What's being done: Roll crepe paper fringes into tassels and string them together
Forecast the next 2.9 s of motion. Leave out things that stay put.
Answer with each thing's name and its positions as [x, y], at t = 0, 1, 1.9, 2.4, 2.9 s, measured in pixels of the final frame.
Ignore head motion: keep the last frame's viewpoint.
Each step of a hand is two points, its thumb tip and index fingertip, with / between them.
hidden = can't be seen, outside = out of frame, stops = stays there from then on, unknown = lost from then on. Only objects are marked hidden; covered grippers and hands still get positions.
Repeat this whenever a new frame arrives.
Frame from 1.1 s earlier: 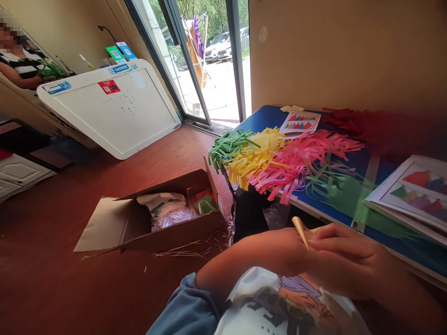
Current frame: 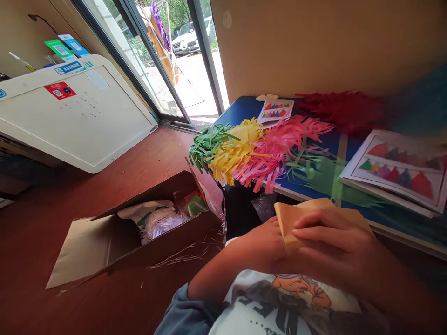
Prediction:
orange paper packet: [311, 221] [305, 238] [301, 244] [299, 254] [282, 234]
left hand: [314, 268]/[321, 253] [302, 248]/[302, 256] [301, 255]/[288, 259] [302, 273]/[295, 280] [296, 263]/[291, 270]
right hand: [303, 245]/[296, 241] [325, 242]/[312, 244] [320, 242]/[311, 247] [316, 255]/[308, 269] [305, 252]/[296, 255]

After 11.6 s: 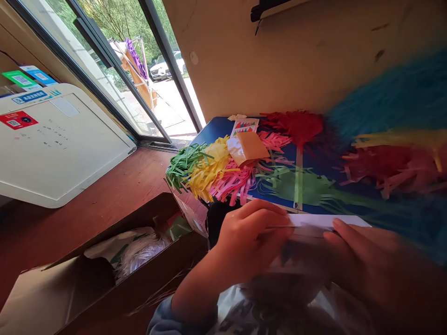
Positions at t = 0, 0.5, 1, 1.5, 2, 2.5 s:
white packet with tassel pictures: [307, 249] [308, 249] [296, 246] [292, 249] [296, 252] [296, 252]
right hand: [328, 240]/[325, 226] [332, 254]/[317, 242] [308, 254]/[295, 241] [301, 270]/[294, 235] [327, 244]/[310, 237] [316, 220]/[302, 226]

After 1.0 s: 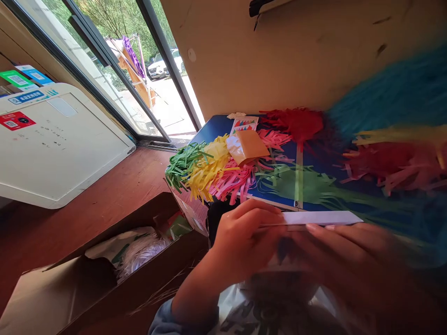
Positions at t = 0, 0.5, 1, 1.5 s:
left hand: [285, 228]/[287, 227] [290, 235]/[293, 233] [287, 236]/[296, 238] [290, 230]/[292, 228]
right hand: [309, 255]/[295, 241] [302, 270]/[295, 235] [329, 245]/[311, 237] [317, 221]/[303, 226]

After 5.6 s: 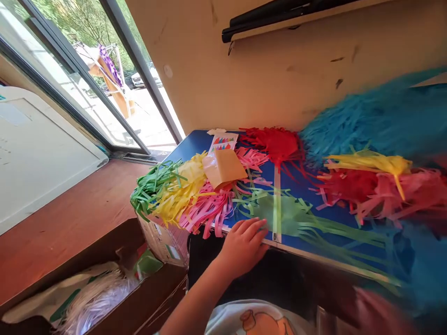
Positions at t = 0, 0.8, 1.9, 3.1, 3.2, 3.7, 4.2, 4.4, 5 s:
light green crepe paper fringe: [283, 212] [276, 218] [297, 224] [297, 227] [296, 226] [291, 229] [288, 226] [288, 224] [303, 225]
left hand: [267, 245]/[268, 232] [249, 222]/[248, 216] [284, 241]/[289, 229] [279, 241]/[284, 236] [280, 242]/[283, 237] [279, 231]/[273, 231] [273, 215]/[268, 213] [270, 213]/[268, 212] [309, 250]/[300, 215]

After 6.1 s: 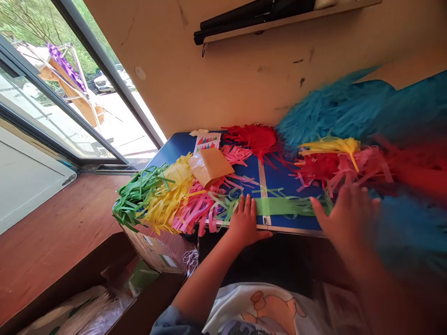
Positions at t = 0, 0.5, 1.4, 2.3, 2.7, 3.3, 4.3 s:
light green crepe paper fringe: [279, 206] [272, 209] [278, 218] [276, 213] [274, 211] [272, 210] [265, 213]
left hand: [274, 233]/[253, 199] [276, 233]/[268, 201] [273, 228]/[268, 224] [267, 209]/[260, 212] [263, 208]/[255, 205] [255, 201]/[254, 199] [273, 239]/[258, 205]
right hand: [309, 198]/[336, 183] [266, 230]/[272, 203] [287, 223]/[286, 227] [284, 208]/[288, 213] [283, 206]/[287, 209] [289, 207]/[287, 203] [269, 219]/[267, 204]

